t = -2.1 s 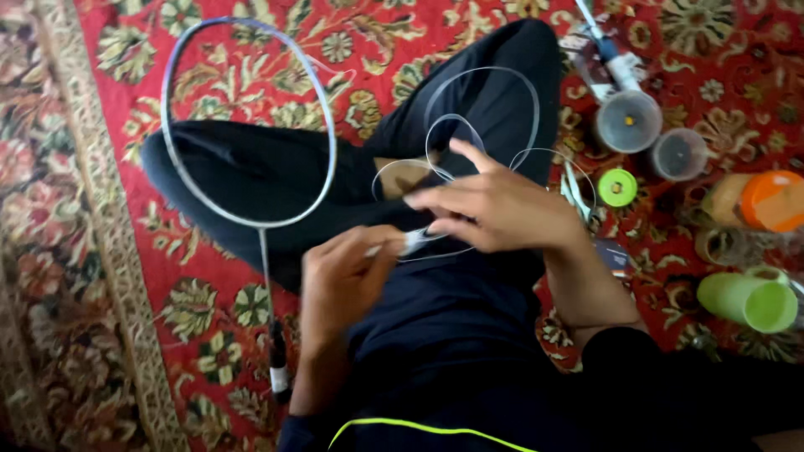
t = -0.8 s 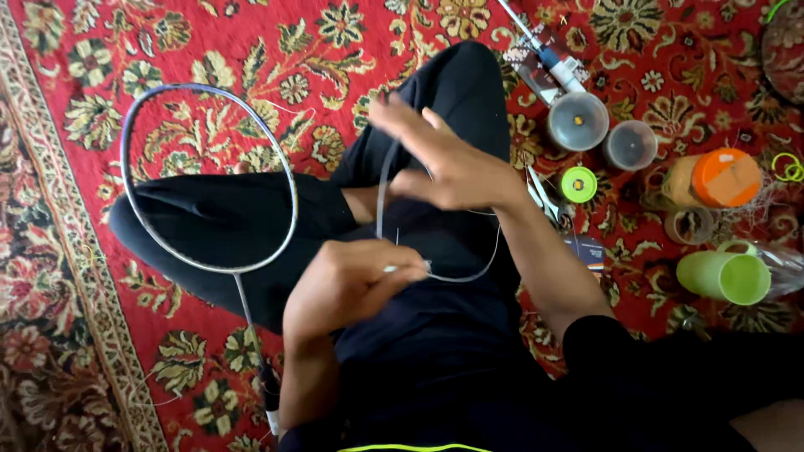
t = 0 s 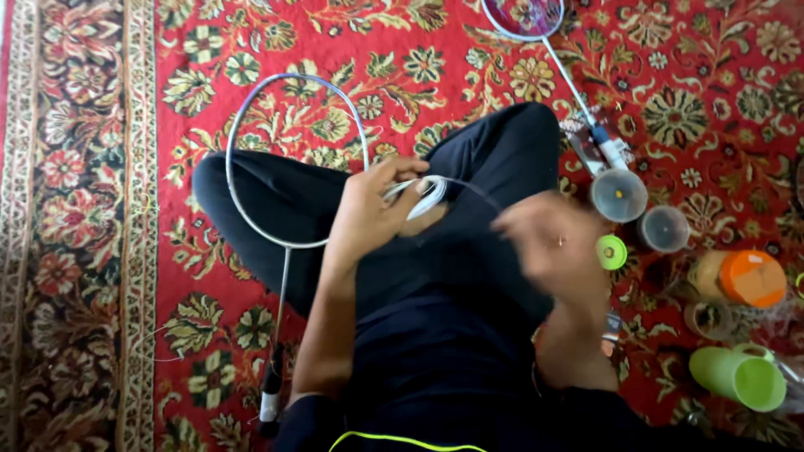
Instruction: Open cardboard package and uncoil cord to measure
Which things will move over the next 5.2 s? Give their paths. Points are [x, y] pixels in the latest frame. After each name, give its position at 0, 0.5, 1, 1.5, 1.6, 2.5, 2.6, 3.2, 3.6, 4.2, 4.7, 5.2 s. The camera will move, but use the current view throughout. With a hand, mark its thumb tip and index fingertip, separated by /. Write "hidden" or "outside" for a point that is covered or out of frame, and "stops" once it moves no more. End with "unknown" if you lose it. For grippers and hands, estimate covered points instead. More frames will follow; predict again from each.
white racket string coil: [423, 196] [430, 159] [422, 211] [426, 234] [425, 222] [438, 227] [426, 207] [427, 210] [454, 234] [455, 241] [434, 210] [452, 236]
left hand: [423, 188]/[428, 167] [433, 123]/[438, 110] [403, 188]/[400, 178] [414, 214]/[414, 205] [391, 206]/[393, 200] [417, 210]/[406, 191] [382, 202]/[367, 188] [382, 207]/[352, 184] [436, 228]/[432, 222] [438, 230]/[431, 202] [393, 213]/[393, 213] [430, 228]/[427, 217]
right hand: [501, 211]/[502, 217] [440, 106]/[427, 105] [436, 187]/[430, 178] [428, 221]/[422, 200] [441, 198]/[438, 190] [440, 203]/[443, 207] [463, 187]/[459, 179] [467, 192]/[465, 181] [442, 232]/[444, 206] [442, 230]/[444, 222] [468, 199]/[466, 180] [449, 223]/[452, 222]

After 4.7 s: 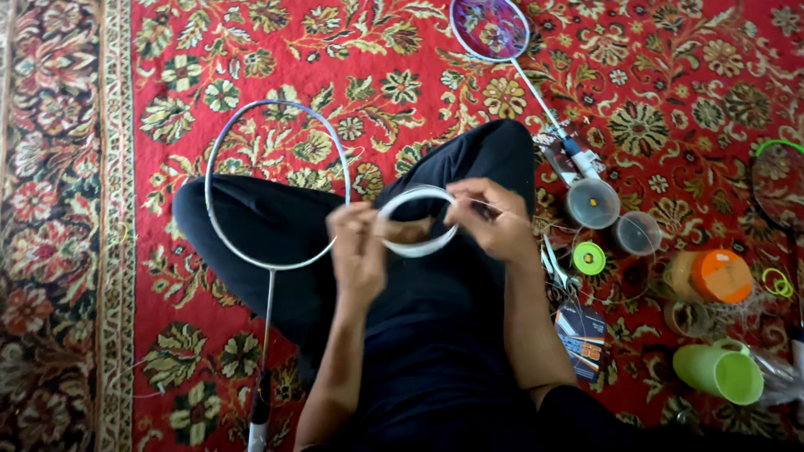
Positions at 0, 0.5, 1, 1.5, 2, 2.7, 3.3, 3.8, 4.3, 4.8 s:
white racket string coil: [417, 221] [437, 246] [421, 234] [431, 249] [436, 248] [432, 254] [431, 257] [430, 239] [421, 247] [420, 259]
left hand: [376, 226]/[376, 226] [415, 238]/[410, 228] [379, 230]/[382, 230] [408, 238]/[406, 244] [421, 248]/[417, 241] [414, 242]/[411, 237] [413, 243]/[400, 210] [401, 236]/[396, 233] [407, 243]/[385, 204] [420, 254]/[417, 235]
right hand: [449, 208]/[446, 190] [432, 233]/[435, 231] [449, 214]/[449, 203] [438, 233]/[440, 236] [429, 253]/[431, 233] [438, 235]/[437, 231] [430, 240]/[434, 232] [433, 249]/[435, 210] [442, 221]/[443, 216] [420, 254]/[423, 249]

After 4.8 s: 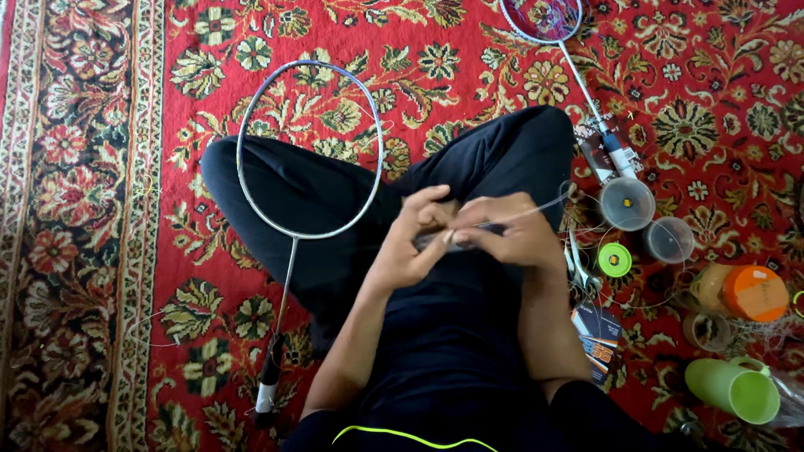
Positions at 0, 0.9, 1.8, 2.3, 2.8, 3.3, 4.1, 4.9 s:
white racket string coil: [450, 240] [459, 248] [460, 249] [465, 230] [454, 220] [455, 231] [448, 236] [460, 232]
left hand: [450, 235]/[449, 214] [447, 232]/[445, 222] [439, 226]/[392, 169] [442, 216]/[435, 212] [407, 205]/[404, 183] [433, 221]/[428, 194] [424, 219]/[409, 182] [424, 215]/[424, 190]
right hand: [451, 235]/[455, 229] [452, 240]/[454, 231] [457, 222]/[455, 224] [465, 226]/[466, 186] [480, 207]/[478, 197] [472, 223]/[468, 216] [471, 236]/[475, 195] [475, 219]/[473, 219]

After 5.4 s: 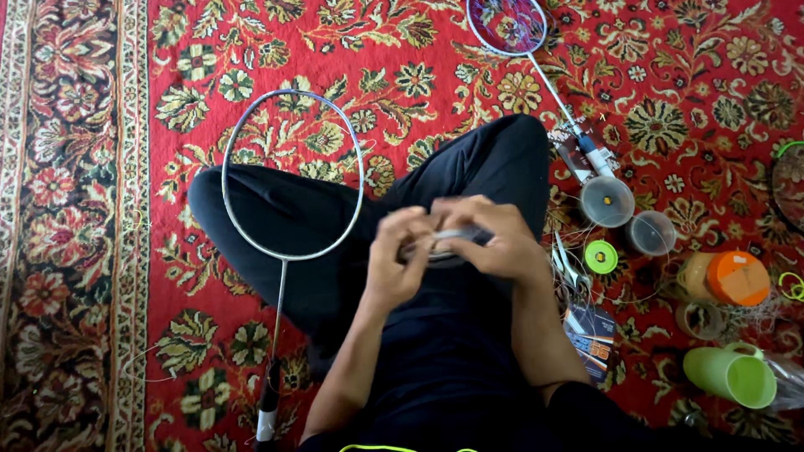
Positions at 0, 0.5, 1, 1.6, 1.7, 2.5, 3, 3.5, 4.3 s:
white racket string coil: [447, 244] [430, 232] [439, 247] [444, 252] [433, 235] [445, 246] [452, 249] [430, 233] [441, 244]
left hand: [428, 239]/[418, 213] [384, 227]/[379, 209] [413, 233]/[406, 214] [421, 240]/[415, 223] [386, 230]/[377, 207] [414, 234]/[413, 235] [430, 243]/[423, 232] [391, 227]/[378, 200] [420, 233]/[414, 222]
right hand: [438, 242]/[445, 229] [460, 220]/[460, 213] [454, 231]/[453, 232] [452, 232]/[450, 236] [467, 219]/[464, 209] [454, 231]/[454, 228] [437, 251]/[443, 237] [464, 219]/[464, 210] [446, 229]/[444, 224]

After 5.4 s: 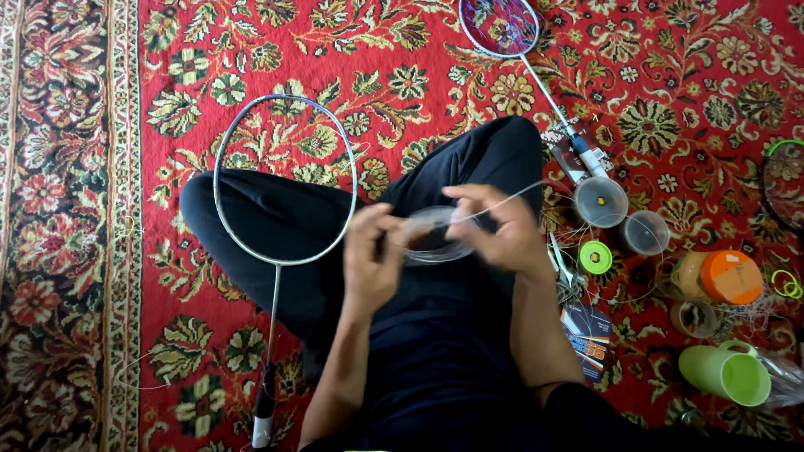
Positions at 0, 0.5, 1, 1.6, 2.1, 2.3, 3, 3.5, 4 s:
left hand: [398, 234]/[394, 221] [387, 232]/[383, 208] [422, 242]/[418, 234] [401, 236]/[400, 222] [381, 227]/[381, 208] [420, 239]/[415, 214] [411, 235]/[409, 225] [399, 231]/[394, 214] [387, 229]/[382, 206]
right hand: [447, 227]/[447, 195] [455, 227]/[453, 221] [440, 247]/[440, 225] [441, 243]/[443, 207] [457, 222]/[458, 217] [429, 246]/[432, 241] [441, 241]/[446, 244] [435, 244]/[431, 210] [455, 227]/[453, 223]

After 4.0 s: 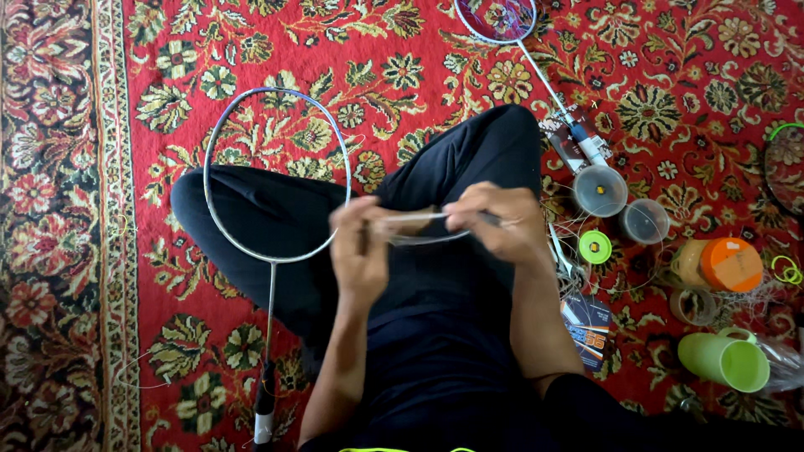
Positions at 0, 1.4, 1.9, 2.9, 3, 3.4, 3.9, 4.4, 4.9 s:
white racket string coil: [421, 226] [435, 239] [424, 220] [421, 226] [435, 230] [577, 172] [465, 186] [426, 154] [375, 93]
unstrung badminton racket: [274, 261] [274, 261] [274, 261] [274, 261] [274, 261] [274, 261] [271, 267] [357, 313] [357, 313]
left hand: [380, 223]/[374, 200] [419, 238]/[413, 223] [362, 220]/[347, 196] [414, 228]/[407, 199] [430, 232]/[426, 202] [319, 159]/[328, 160] [378, 211]/[356, 178] [410, 240]/[412, 227] [152, 88]/[177, 82]
right hand: [449, 220]/[447, 216] [431, 240]/[435, 233] [466, 203]/[466, 197] [454, 236]/[449, 187] [432, 230]/[431, 228] [602, 164]/[584, 164] [473, 193]/[463, 189] [456, 156]/[452, 154] [553, 103]/[551, 103]

